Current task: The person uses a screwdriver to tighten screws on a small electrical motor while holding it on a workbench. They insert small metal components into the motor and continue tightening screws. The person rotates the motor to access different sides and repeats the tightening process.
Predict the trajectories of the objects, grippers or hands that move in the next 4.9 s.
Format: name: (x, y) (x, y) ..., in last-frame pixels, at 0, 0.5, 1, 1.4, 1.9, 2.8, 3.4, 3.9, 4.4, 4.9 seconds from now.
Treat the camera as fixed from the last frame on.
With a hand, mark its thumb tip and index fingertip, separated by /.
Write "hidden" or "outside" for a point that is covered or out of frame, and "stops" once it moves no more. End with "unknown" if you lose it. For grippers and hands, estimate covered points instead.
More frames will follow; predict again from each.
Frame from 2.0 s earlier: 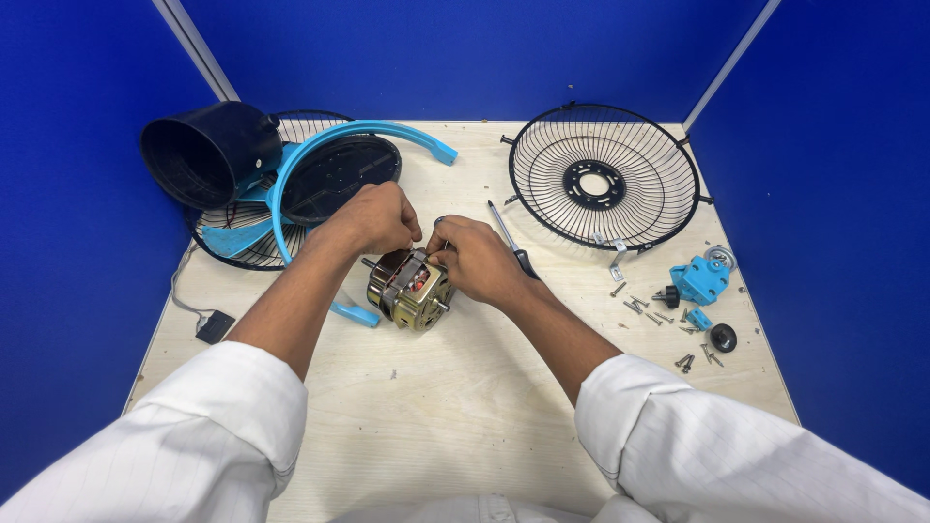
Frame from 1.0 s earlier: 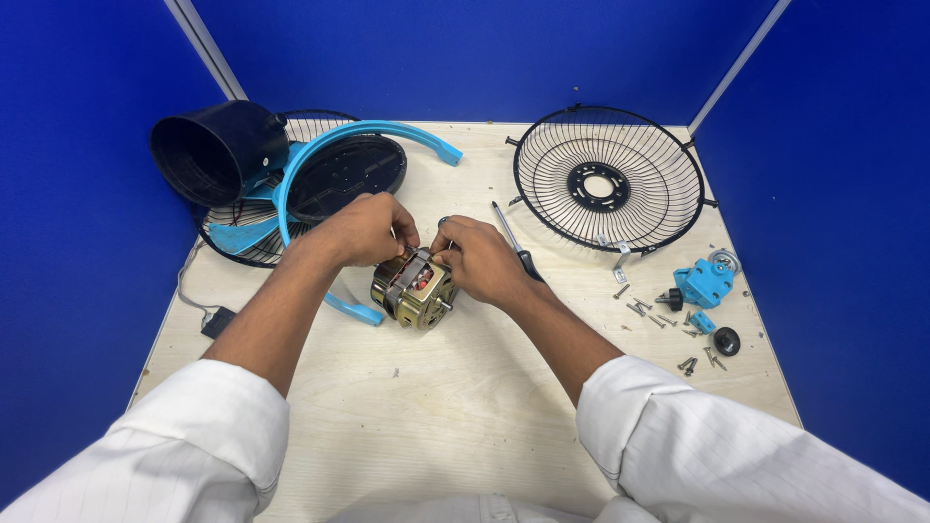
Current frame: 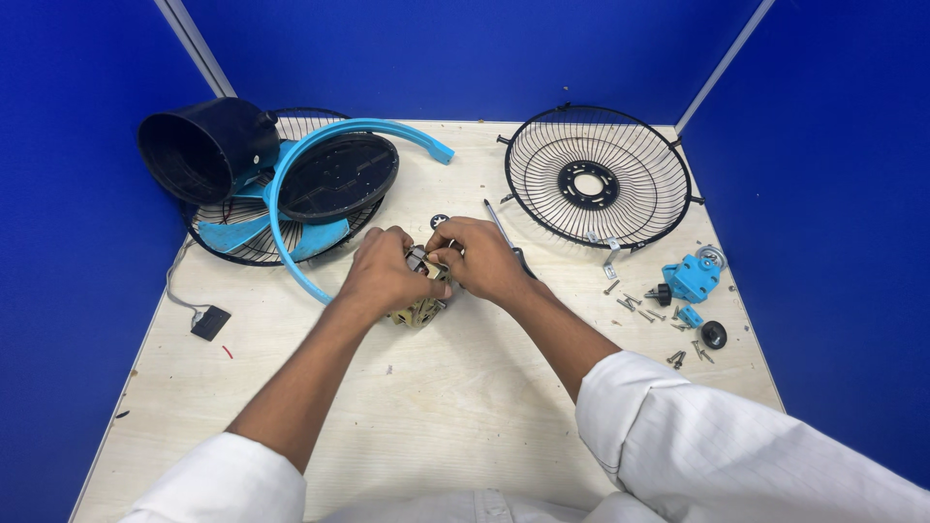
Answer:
brass-colored electric fan motor: (414, 286) (412, 276) (411, 270) stops
black-handled screwdriver: (516, 251) (516, 251) (508, 263) (489, 282) (501, 287) (505, 263) stops
left hand: (442, 300)/(405, 253) (437, 283)/(402, 246) (437, 275)/(397, 238) (437, 265)/(395, 231) stops
right hand: (433, 258)/(434, 253) (492, 274)/(499, 255) (514, 306)/(532, 290) (527, 311)/(513, 299) (535, 325)/(522, 301) (541, 278)/(540, 261) (560, 242)/(548, 266) stops

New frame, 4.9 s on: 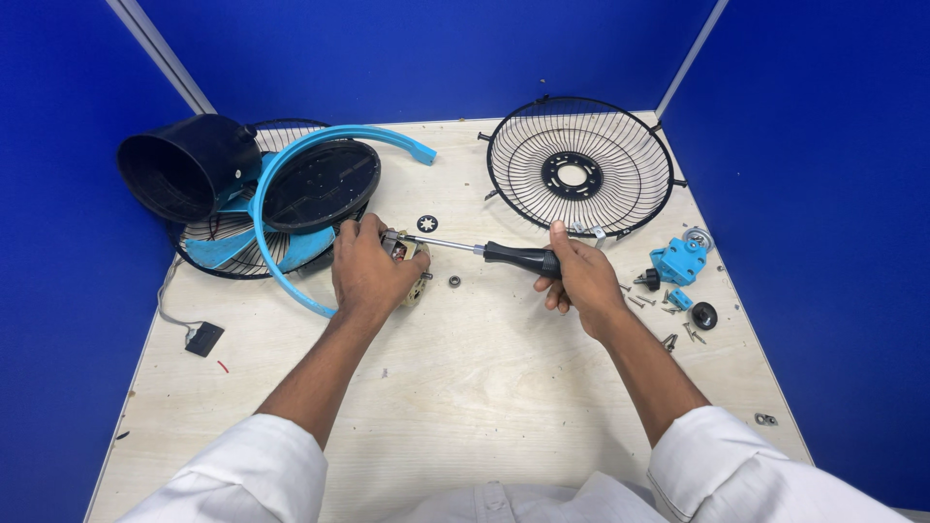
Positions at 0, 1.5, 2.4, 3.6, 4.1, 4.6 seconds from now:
right hand: (549, 229)/(537, 258) (555, 228)/(541, 258) (544, 220)/(544, 240) (536, 240)/(540, 226) (528, 241)/(530, 237) (527, 257)/(530, 247)

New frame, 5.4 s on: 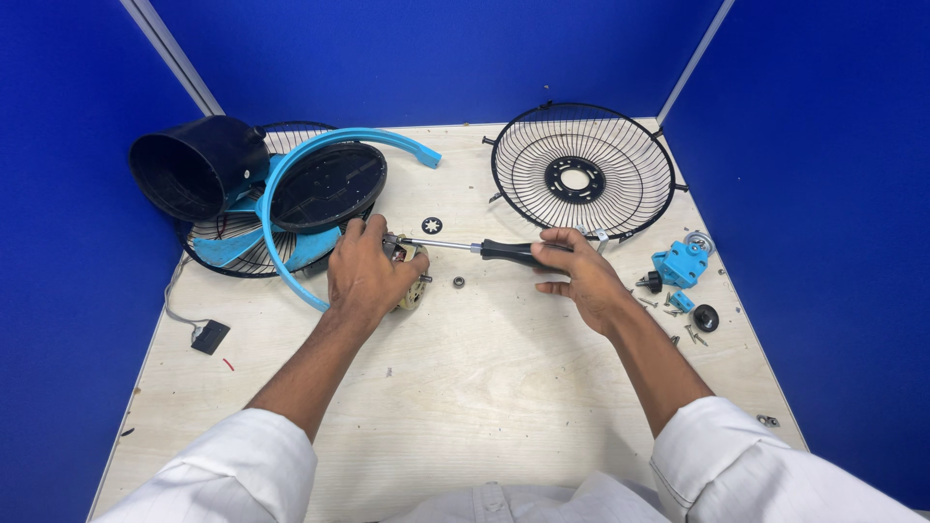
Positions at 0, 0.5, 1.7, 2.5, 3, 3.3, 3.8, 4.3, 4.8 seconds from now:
black-handled screwdriver: (488, 248) (488, 251) (487, 248) (475, 265) (476, 273) (478, 271) (480, 265) (506, 265) (511, 266)
left hand: (425, 262)/(383, 233) (424, 263)/(383, 234) (422, 265)/(383, 235) (418, 274)/(365, 225) (414, 280)/(378, 232) (416, 279)/(382, 236) (411, 281)/(383, 242) (415, 285)/(376, 233) (417, 304)/(401, 235)
right hand: (544, 243)/(541, 247) (534, 254)/(538, 251) (529, 245)/(534, 247) (501, 291)/(497, 268) (495, 284)/(488, 279) (496, 299)/(490, 275) (491, 282)/(487, 270) (518, 283)/(517, 272) (507, 285)/(514, 264)

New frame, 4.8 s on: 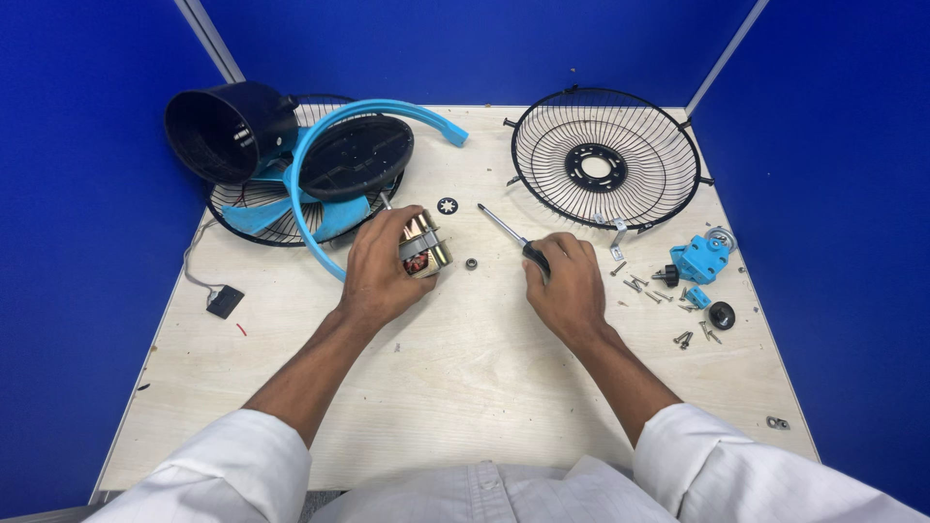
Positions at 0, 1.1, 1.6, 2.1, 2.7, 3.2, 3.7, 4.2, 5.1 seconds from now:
brass-colored electric fan motor: (416, 244) (434, 206) (448, 203) (447, 217) (463, 230) (471, 227) (468, 224) (472, 230) (476, 240)
black-handled screwdriver: (530, 250) (572, 274) stops
left hand: (433, 282)/(421, 211) (477, 248)/(419, 167) (491, 259)/(441, 162) (486, 262)/(443, 178) (458, 216)/(425, 175) (403, 218)/(408, 218) (389, 223)/(395, 221) (394, 231)/(400, 231) (426, 244)/(427, 236)
right hand: (525, 269)/(534, 249) (463, 255)/(457, 264) (472, 252)/(461, 253) (467, 271)/(456, 269) (489, 262)/(491, 211) (508, 230)/(469, 234) (485, 242)/(473, 216) (487, 255)/(490, 213) (491, 279)/(491, 220)

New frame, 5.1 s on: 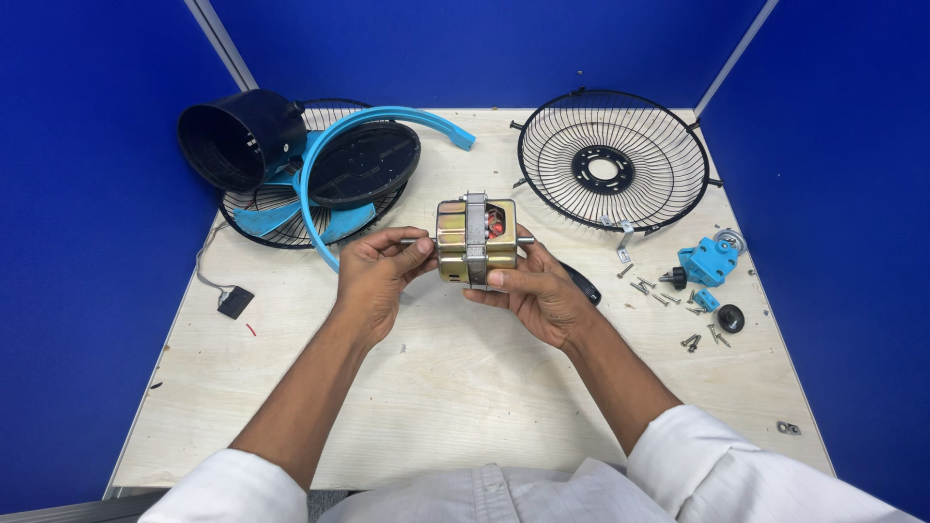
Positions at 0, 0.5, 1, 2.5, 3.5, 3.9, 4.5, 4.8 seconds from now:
brass-colored electric fan motor: (477, 240) (468, 245) (438, 250) (423, 256) (423, 257) (424, 258) (409, 256) (414, 261)
black-handled screwdriver: (573, 275) (573, 275) (573, 275) (527, 285) (517, 270) stops
left hand: (427, 244)/(429, 236) (409, 209)/(449, 232) (460, 288)/(440, 256) (437, 282)/(405, 219) (445, 277)/(418, 219) (446, 278)/(419, 225) (371, 225)/(367, 234) (365, 243)/(358, 242)
right hand: (491, 278)/(492, 221) (481, 294)/(492, 214) (496, 287)/(498, 231) (563, 314)/(539, 291) (564, 267)/(543, 264) (538, 285)/(535, 277) (548, 267)/(542, 286) (548, 266)/(542, 285)

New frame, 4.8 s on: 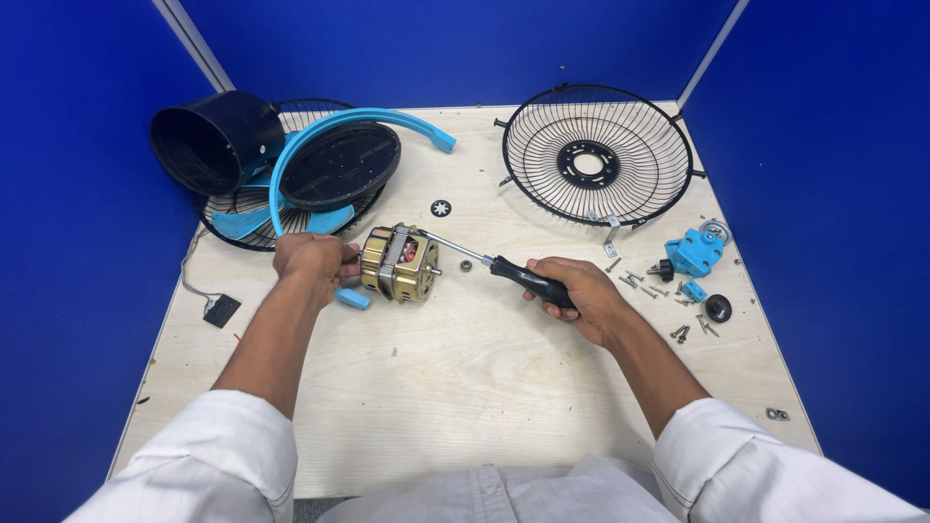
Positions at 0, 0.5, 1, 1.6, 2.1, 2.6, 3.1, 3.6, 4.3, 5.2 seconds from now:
black-handled screwdriver: (500, 266) (501, 266) (507, 266) (507, 260) (510, 251) (509, 246) (509, 243) (509, 236) (507, 246) (505, 246)
left hand: (349, 247)/(343, 247) (362, 254)/(364, 259) (437, 267)/(396, 230) stops
right hand: (532, 263)/(526, 281) (531, 264)/(526, 283) (539, 261)/(532, 277) (559, 241)/(546, 251) (553, 252)/(552, 250) (566, 238)/(561, 226) (562, 240)/(565, 222) (562, 237)/(570, 215) (574, 223)/(557, 244) (559, 228)/(558, 254)

